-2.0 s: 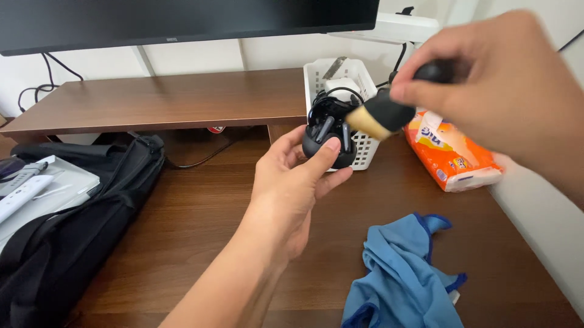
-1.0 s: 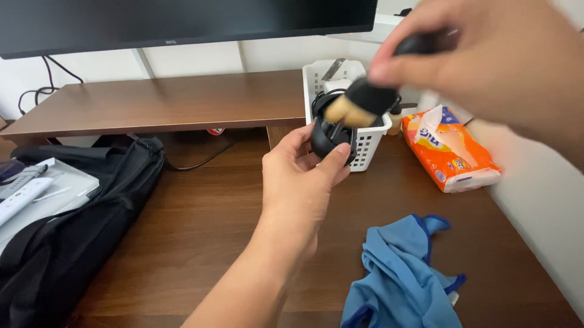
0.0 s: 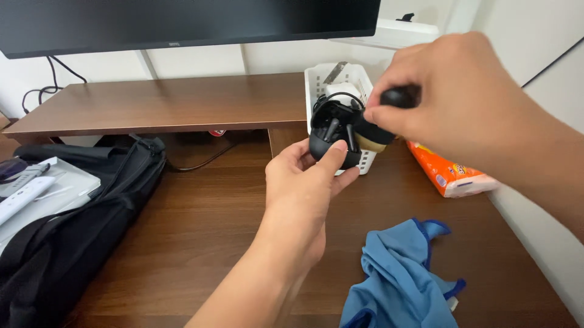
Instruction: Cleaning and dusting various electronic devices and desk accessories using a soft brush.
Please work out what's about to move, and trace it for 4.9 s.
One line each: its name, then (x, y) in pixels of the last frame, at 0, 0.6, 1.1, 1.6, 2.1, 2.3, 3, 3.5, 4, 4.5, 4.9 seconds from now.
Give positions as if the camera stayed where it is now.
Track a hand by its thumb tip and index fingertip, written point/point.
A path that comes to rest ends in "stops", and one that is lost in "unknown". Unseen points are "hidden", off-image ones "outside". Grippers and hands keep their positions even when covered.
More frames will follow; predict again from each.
black soft-bristle brush: (379, 123) (381, 119) (364, 126) (399, 98) (365, 105) (360, 99) (455, 100) (409, 150) (411, 118) (387, 113) (364, 96)
black earbud case: (335, 141) (323, 139) (313, 137) (329, 137) (335, 145) (331, 148) (324, 127) (341, 139) (345, 109) (341, 122) (313, 100)
left hand: (342, 142)/(342, 144) (322, 141)/(329, 143) (320, 142)/(327, 138) (321, 141)/(327, 142) (335, 149)/(331, 139) (333, 152)/(328, 143) (313, 132)/(323, 133) (337, 139)/(346, 139) (328, 127)/(318, 127) (294, 149)/(294, 151) (294, 93)/(298, 102)
right hand: (376, 117)/(376, 101) (393, 101)/(389, 105) (391, 104)/(388, 100) (408, 88)/(412, 77) (374, 112)/(370, 96) (373, 84)/(375, 75) (426, 72)/(416, 60) (347, 116)/(355, 141) (358, 98)/(373, 112) (346, 119)/(349, 112) (328, 91)/(327, 96)

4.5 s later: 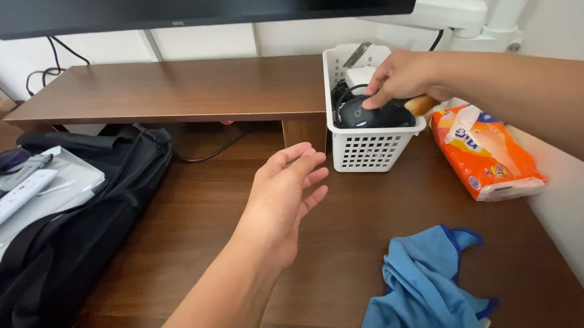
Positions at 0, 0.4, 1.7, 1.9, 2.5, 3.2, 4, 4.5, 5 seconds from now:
black soft-bristle brush: (416, 104) (393, 84) (441, 113) (444, 113) (388, 138) (248, 156) (251, 124) (353, 125) (356, 175)
black earbud case: (362, 112) (334, 88) (286, 81) stops
white remote control: (23, 192) (23, 192) (23, 192) (23, 192) (23, 192) (23, 192) (173, 171) (324, 191) (341, 172)
left hand: (312, 149)/(312, 149) (312, 80)/(316, 89) (281, 85)/(268, 73) (279, 90)/(266, 76) (284, 125)/(273, 111) (44, 221)/(33, 202) (131, 146)/(196, 162) (325, 168)/(342, 184) (296, 139)/(351, 151)
right hand: (369, 109)/(372, 101) (352, 77)/(349, 83) (395, 92)/(377, 100) (399, 88)/(383, 100) (386, 109)/(367, 105) (259, 114)/(256, 112) (275, 88)/(275, 91) (365, 105)/(366, 97) (370, 138)/(366, 131)

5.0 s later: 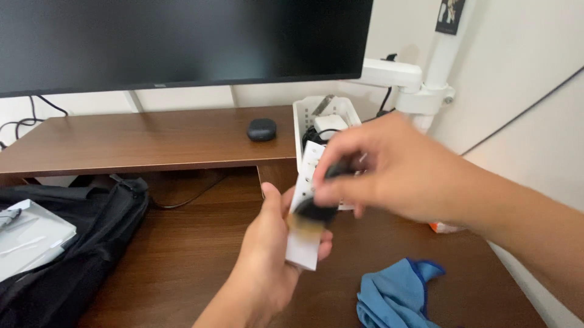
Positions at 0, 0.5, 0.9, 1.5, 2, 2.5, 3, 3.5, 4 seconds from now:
black soft-bristle brush: (318, 208) (320, 211) (337, 151) (346, 137) (351, 125) (352, 187) (344, 194) (341, 194) (328, 186)
white remote control: (308, 206) (313, 199) (320, 200) (318, 199) (315, 195) (249, 153) (225, 131) (233, 135) (233, 125)
left hand: (267, 178)/(317, 187) (272, 178)/(319, 186) (285, 176)/(324, 185) (306, 170)/(332, 181) (300, 170)/(330, 185) (260, 147)/(261, 151) (240, 148)/(211, 137) (238, 169)/(226, 140) (241, 166)/(216, 132)
right hand: (326, 176)/(324, 170) (331, 189)/(329, 183) (348, 138)/(350, 133) (364, 128)/(364, 120) (363, 119)/(364, 113) (370, 176)/(368, 171) (362, 180)/(363, 179) (357, 182)/(359, 181) (348, 172)/(345, 171)

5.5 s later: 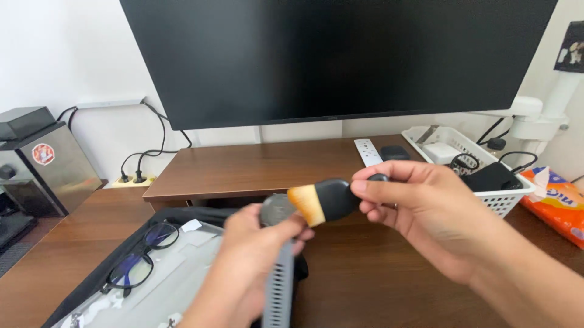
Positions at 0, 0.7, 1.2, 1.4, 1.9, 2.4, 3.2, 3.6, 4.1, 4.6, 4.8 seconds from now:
black soft-bristle brush: (336, 199) (361, 187) (334, 208) (340, 212) (352, 225) (400, 153) (359, 185) (363, 181) (337, 193) (343, 170) (342, 205)
smartwatch with gray strap: (278, 212) (328, 209) (328, 227) (326, 231) (328, 210) (345, 235) (319, 236) (336, 234) (314, 195) (304, 175) (305, 182)
left hand: (304, 214)/(298, 213) (317, 213)/(339, 203) (307, 213)/(333, 207) (307, 219)/(332, 214) (302, 211)/(334, 207) (330, 214)/(344, 190) (320, 224)/(338, 218) (307, 204)/(363, 220) (293, 171)/(347, 170) (273, 154)/(320, 144) (274, 162)/(323, 151)
right hand: (361, 179)/(354, 180) (385, 173)/(388, 170) (348, 209)/(354, 202) (355, 199)/(358, 193) (371, 218)/(368, 206) (406, 129)/(413, 126) (392, 134)/(382, 146) (366, 180)/(368, 179) (351, 194)/(338, 193) (363, 138)/(360, 137) (361, 193)/(350, 197)

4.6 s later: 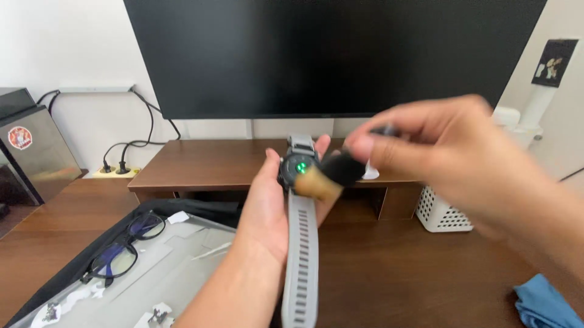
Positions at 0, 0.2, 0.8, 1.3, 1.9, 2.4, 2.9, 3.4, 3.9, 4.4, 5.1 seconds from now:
black soft-bristle brush: (342, 167) (342, 202) (365, 152) (349, 168) (364, 169) (394, 218) (388, 230) (369, 207) (360, 216) (357, 196) (346, 220)
smartwatch with gray strap: (300, 170) (301, 178) (307, 203) (317, 226) (329, 235) (335, 211) (324, 167) (322, 158) (315, 156) (319, 148) (318, 148)
left hand: (266, 148)/(316, 140) (267, 156)/(318, 146) (278, 182)/(323, 175) (298, 200)/(336, 205) (282, 190)/(336, 199) (326, 198)/(342, 198) (319, 156)/(321, 154) (323, 156)/(320, 147) (324, 162)/(312, 144) (316, 160)/(316, 146) (127, 239)/(113, 246)
right hand: (365, 134)/(359, 133) (363, 191)/(349, 194) (375, 142)/(367, 142) (385, 132)/(376, 137) (373, 155)/(375, 168) (411, 190)/(396, 192) (339, 209)/(340, 216) (329, 189)/(333, 180) (330, 194)/(335, 187) (331, 173)/(338, 172) (348, 187)/(327, 196)

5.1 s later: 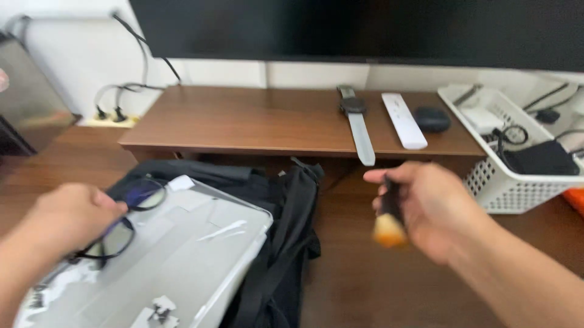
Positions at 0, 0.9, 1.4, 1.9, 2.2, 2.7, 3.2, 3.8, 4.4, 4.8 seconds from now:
black soft-bristle brush: (390, 208) (450, 184) (440, 208) (428, 185) (440, 179) (455, 133) (430, 167) (399, 189) (403, 172) (403, 171)
black-framed eyeglasses: (123, 217) (417, 272) (427, 295) (439, 300) (448, 292) (424, 232) (387, 220) (402, 273) (397, 271) (388, 253)
left hand: (122, 208)/(107, 214) (381, 206)/(366, 214) (387, 216)/(371, 228) (398, 218)/(379, 234) (392, 210)/(385, 227) (352, 170)/(359, 178) (332, 175)/(345, 188) (356, 211)/(371, 231) (358, 218)/(374, 238) (345, 199)/(359, 213)
right hand: (397, 165)/(366, 175) (477, 184)/(473, 166) (493, 200)/(489, 177) (507, 156)/(498, 140) (517, 154)/(506, 137) (498, 122)/(507, 118) (472, 170)/(456, 178) (450, 200)/(440, 183) (438, 187)/(428, 179) (447, 178)/(431, 174)

